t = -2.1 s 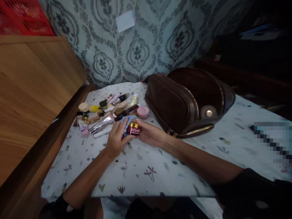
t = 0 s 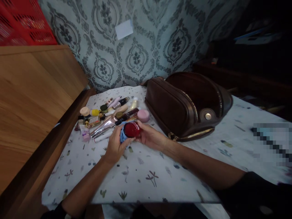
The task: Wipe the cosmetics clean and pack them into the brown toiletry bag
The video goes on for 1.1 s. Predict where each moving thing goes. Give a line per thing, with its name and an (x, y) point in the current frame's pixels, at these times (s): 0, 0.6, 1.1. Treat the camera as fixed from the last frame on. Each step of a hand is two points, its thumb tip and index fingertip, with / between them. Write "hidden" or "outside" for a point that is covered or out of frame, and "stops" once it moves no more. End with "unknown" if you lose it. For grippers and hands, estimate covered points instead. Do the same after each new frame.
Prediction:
blue cleaning cloth: (123, 134) (123, 139) (125, 141)
left hand: (132, 136)/(128, 125) (126, 128)/(125, 131) (128, 130)/(130, 122)
right hand: (137, 121)/(131, 127) (131, 132)/(131, 120) (132, 136)/(131, 117)

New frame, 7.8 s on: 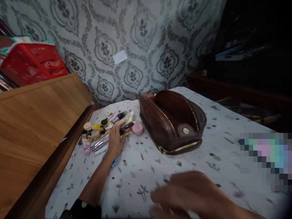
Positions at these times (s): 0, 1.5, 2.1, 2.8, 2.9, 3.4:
blue cleaning cloth: (115, 162) (115, 162) (115, 162) (114, 162) (114, 162) (132, 142)
dark red bottle with white cap: (126, 127) (126, 148) (131, 147) (129, 146) (129, 146) (134, 143)
left hand: (125, 133)/(122, 124) (124, 154)/(127, 144) (132, 154)/(126, 146) (114, 155)/(116, 155) (114, 154)/(116, 156) (130, 141)/(135, 138)
right hand: (152, 204)/(147, 205) (130, 138)/(130, 137) (136, 133)/(135, 140) (133, 138)/(135, 138) stops

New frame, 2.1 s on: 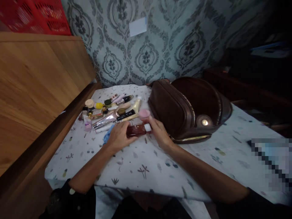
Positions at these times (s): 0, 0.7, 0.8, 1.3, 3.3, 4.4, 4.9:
blue cleaning cloth: (108, 136) (116, 141) (117, 141) (141, 125) hidden (128, 125) (129, 126)
left hand: (137, 136)/(131, 128) (118, 135)/(119, 135) (118, 134)/(119, 136) (139, 123)/(144, 122) unknown
right hand: (148, 116)/(142, 123) (143, 121)/(143, 122) (143, 121)/(143, 122) (144, 121)/(141, 121) (138, 126)/(138, 121) (142, 123)/(141, 122) (143, 122)/(144, 124)

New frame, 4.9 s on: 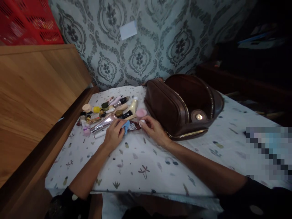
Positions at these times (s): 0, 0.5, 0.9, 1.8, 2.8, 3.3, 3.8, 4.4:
blue cleaning cloth: (126, 127) (131, 127) (124, 125) (126, 127) (129, 132) stops
left hand: (123, 126)/(128, 122) (128, 128)/(136, 121) (122, 125)/(126, 117) (125, 127)/(128, 119) (127, 128)/(128, 120) (128, 128)/(129, 121) (127, 128)/(129, 121) (127, 128)/(131, 121)

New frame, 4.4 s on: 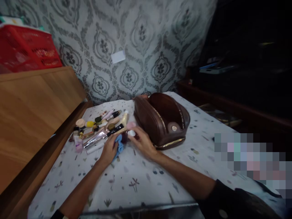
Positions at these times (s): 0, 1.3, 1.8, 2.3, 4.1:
blue cleaning cloth: (119, 145) (142, 127) stops
dark red bottle with white cap: (127, 136) (154, 96) hidden hidden (154, 100)
left hand: (118, 141)/(122, 134) (148, 110)/(149, 107) (151, 108)/(151, 104) (152, 109)/(152, 105) (157, 106)/(153, 100)
right hand: (129, 136)/(128, 133) (156, 96)/(154, 95) (153, 96)/(151, 98) (158, 97)/(154, 99) (157, 97)/(150, 95)

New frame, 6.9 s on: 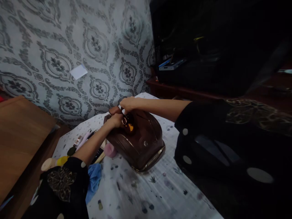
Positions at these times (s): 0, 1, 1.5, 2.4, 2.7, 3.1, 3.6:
blue cleaning cloth: (94, 179) (94, 179) (94, 179) (68, 197) (65, 198) (64, 186) hidden
left hand: (122, 126)/(124, 121) (125, 127)/(123, 129) (99, 140)/(104, 137) (103, 176)/(108, 173) (100, 173)/(105, 170) (94, 171)/(93, 165) (82, 176)/(88, 172)
right hand: (126, 114)/(123, 109) (124, 110)/(122, 108) (128, 124)/(128, 127) (123, 126)/(126, 131) (92, 141)/(97, 146) (100, 174)/(101, 177) (106, 167)/(105, 166)

